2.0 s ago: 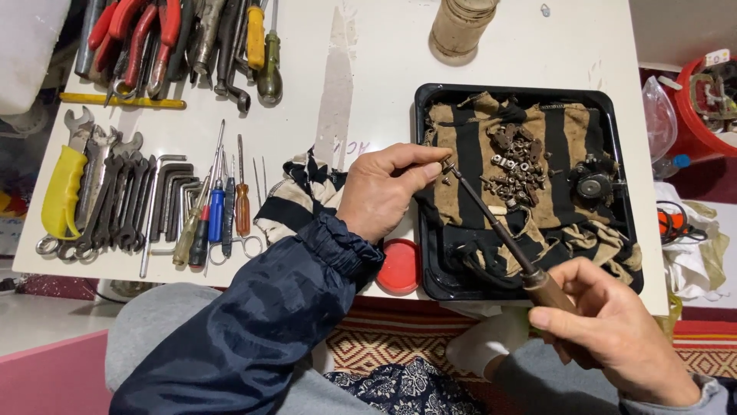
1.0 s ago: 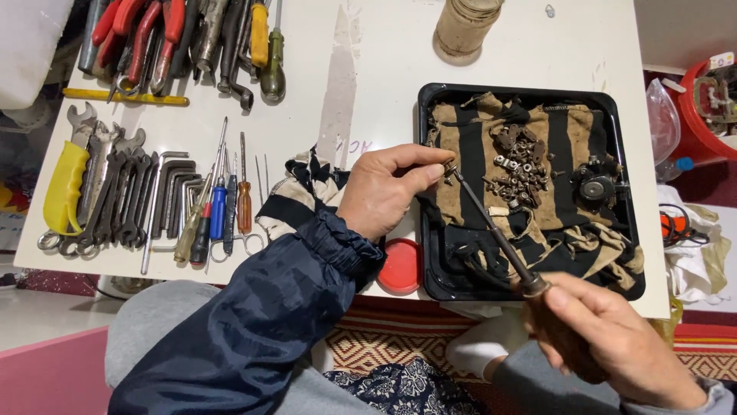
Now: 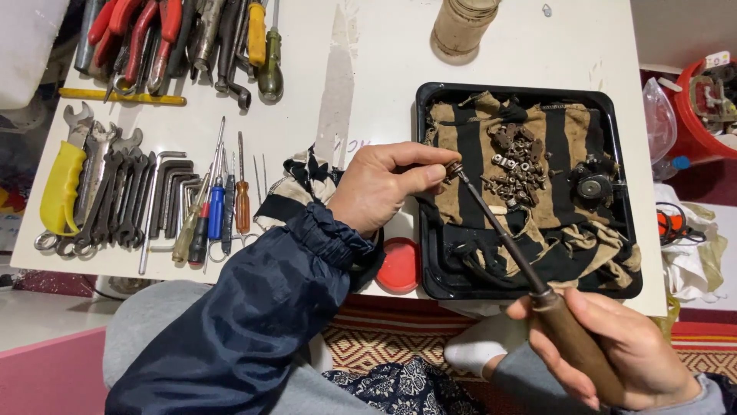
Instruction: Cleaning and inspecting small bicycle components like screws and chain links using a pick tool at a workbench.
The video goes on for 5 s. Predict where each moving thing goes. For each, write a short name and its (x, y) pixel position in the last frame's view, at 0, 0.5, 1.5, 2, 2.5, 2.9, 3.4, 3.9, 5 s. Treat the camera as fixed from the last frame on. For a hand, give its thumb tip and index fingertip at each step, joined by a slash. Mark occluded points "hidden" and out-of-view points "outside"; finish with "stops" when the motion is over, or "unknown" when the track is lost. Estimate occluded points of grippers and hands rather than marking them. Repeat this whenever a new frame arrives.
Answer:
wooden-handled screwdriver: (538, 288) (520, 269) (515, 259) (506, 243) hidden hidden hidden hidden hidden
small metal chain link piece: (451, 169) (448, 164) (434, 158) (430, 167) (427, 168) (429, 168) (438, 167) (441, 166) (448, 167)
left hand: (443, 171)/(454, 156) (445, 157)/(456, 147) (430, 156)/(436, 156) (426, 165)/(431, 165) (421, 165)/(429, 167) (423, 165)/(428, 168) (431, 164)/(435, 161) (438, 169)/(436, 159) (446, 172)/(445, 158)
right hand: (569, 288)/(508, 311) (534, 290)/(517, 297) (516, 284)/(529, 250) (493, 233)/(500, 213) (445, 192)/(452, 185) (449, 189)/(451, 182) (452, 172)/(447, 158) (448, 169)/(446, 157) (450, 169)/(454, 161)

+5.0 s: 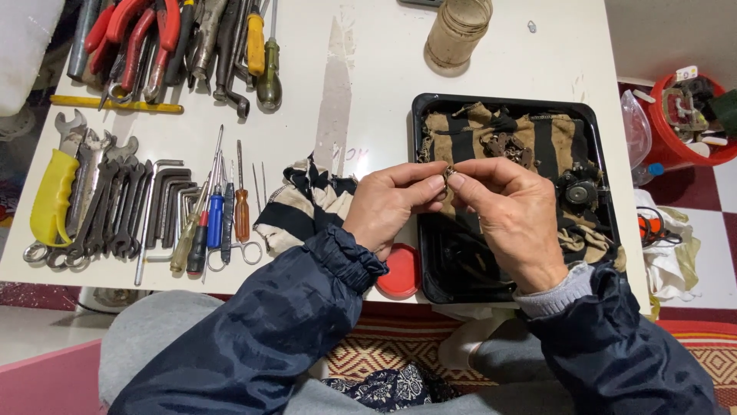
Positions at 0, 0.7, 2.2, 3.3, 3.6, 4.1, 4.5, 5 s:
wooden-handled screwdriver: hidden hidden (522, 248) (529, 238) (531, 236) (553, 236) (494, 231) (485, 242)
small metal chain link piece: (447, 174) (453, 178) (432, 177) (438, 181) (443, 185) (433, 190) (423, 183) (421, 178)
left hand: (446, 179)/(443, 166) (452, 183)/(445, 161) (428, 174)/(437, 166) (432, 176)/(440, 169) (445, 195)/(449, 187) (430, 177)/(437, 170) (423, 168)/(425, 161) (418, 162)/(420, 156)
right hand: (451, 177)/(453, 169) (466, 173)/(453, 177) (505, 250)/(515, 243) (521, 244)/(523, 230) (523, 243)/(524, 223) (546, 241)/(542, 241) (467, 250)/(475, 238) (463, 261)/(467, 253)

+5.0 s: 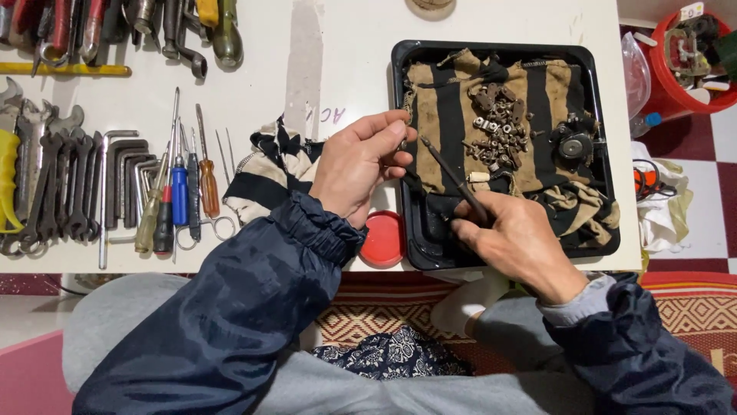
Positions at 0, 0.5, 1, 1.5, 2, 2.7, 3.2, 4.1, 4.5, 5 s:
wooden-handled screwdriver: (476, 207) (468, 208) (520, 167) (509, 164) (510, 163) (519, 161) (525, 161) (505, 214) stops
small metal chain link piece: (404, 141) (411, 153) (442, 172) (453, 178) (457, 175) (461, 170) (463, 171) (405, 129) (409, 133) (414, 137)
left hand: (399, 123)/(402, 115) (410, 136)/(409, 129) (444, 159)/(447, 148) (449, 173)/(453, 160) (450, 175)/(454, 157) (457, 176)/(457, 160) (459, 172)/(464, 156) (403, 115)/(417, 110) (407, 119)/(422, 113) (413, 124)/(424, 118)
right hand: (452, 229)/(457, 220) (447, 222)/(454, 215) (466, 187)/(475, 179) (462, 183)/(467, 180) (462, 180)/(469, 172) (468, 174)/(469, 176) (470, 169)/(476, 174) (504, 246)/(495, 180) (509, 241)/(492, 191) (507, 243)/(495, 194)

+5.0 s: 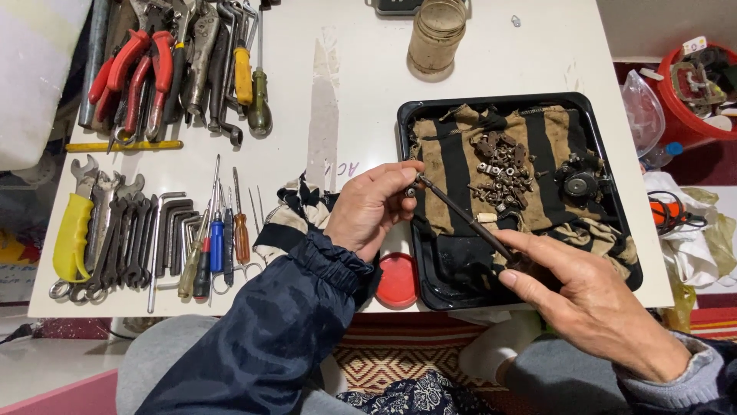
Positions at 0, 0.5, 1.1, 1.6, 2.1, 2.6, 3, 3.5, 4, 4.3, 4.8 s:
wooden-handled screwdriver: (507, 254) (518, 241) (521, 263) (526, 246) (521, 259) (520, 252) (518, 268) (510, 278) (511, 276) (513, 272) (510, 268)
right hand: (506, 278)/(492, 232) (520, 258)/(515, 220) (516, 282)/(511, 272) (520, 264)/(527, 235) (519, 282)/(512, 244) (515, 286)/(524, 243) (523, 287)/(506, 264) (533, 287)/(499, 274) (505, 302)/(516, 300) (519, 294)/(509, 284) (514, 305)/(504, 261)

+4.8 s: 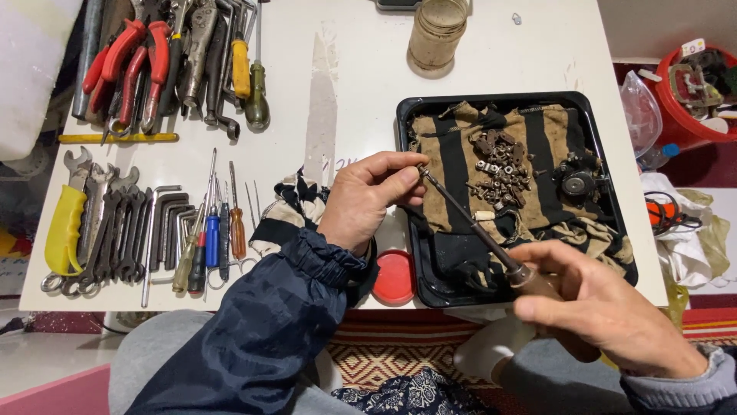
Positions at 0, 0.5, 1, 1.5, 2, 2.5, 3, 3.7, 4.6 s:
right hand: (515, 304)/(505, 260) (509, 302)/(520, 264) (509, 302)/(531, 286) (519, 301)/(528, 283) (522, 297)/(526, 298) (524, 287)/(518, 305) (533, 279)/(506, 265) (515, 307)/(507, 264) (518, 300)/(500, 252)

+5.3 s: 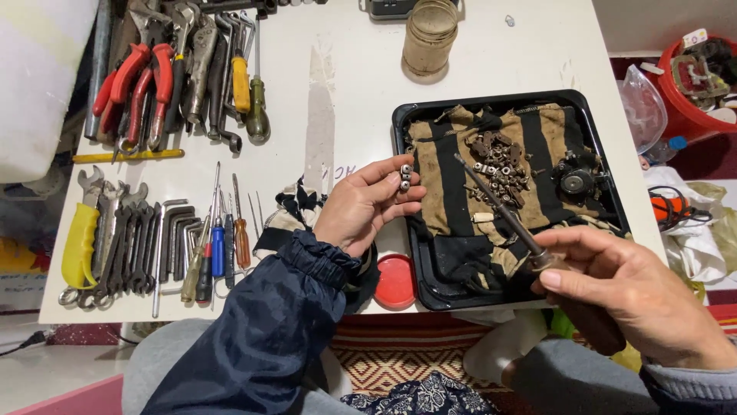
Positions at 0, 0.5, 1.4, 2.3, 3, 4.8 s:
wooden-handled screwdriver: (538, 254) (603, 233) (641, 244) (658, 252) (649, 221) hidden
small metal chain link piece: (405, 178) (425, 165) (431, 165) (431, 165) (431, 165) hidden
left hand: (398, 178)/(410, 159) (422, 162)/(425, 153) (412, 186)/(393, 193) (403, 185)/(401, 182) (407, 188)/(412, 173) (494, 238)/(498, 226)
right hand: (545, 275)/(533, 245) (611, 258)/(598, 221) (645, 272)/(631, 229) (659, 276)/(647, 240) (649, 238)/(650, 210) unknown

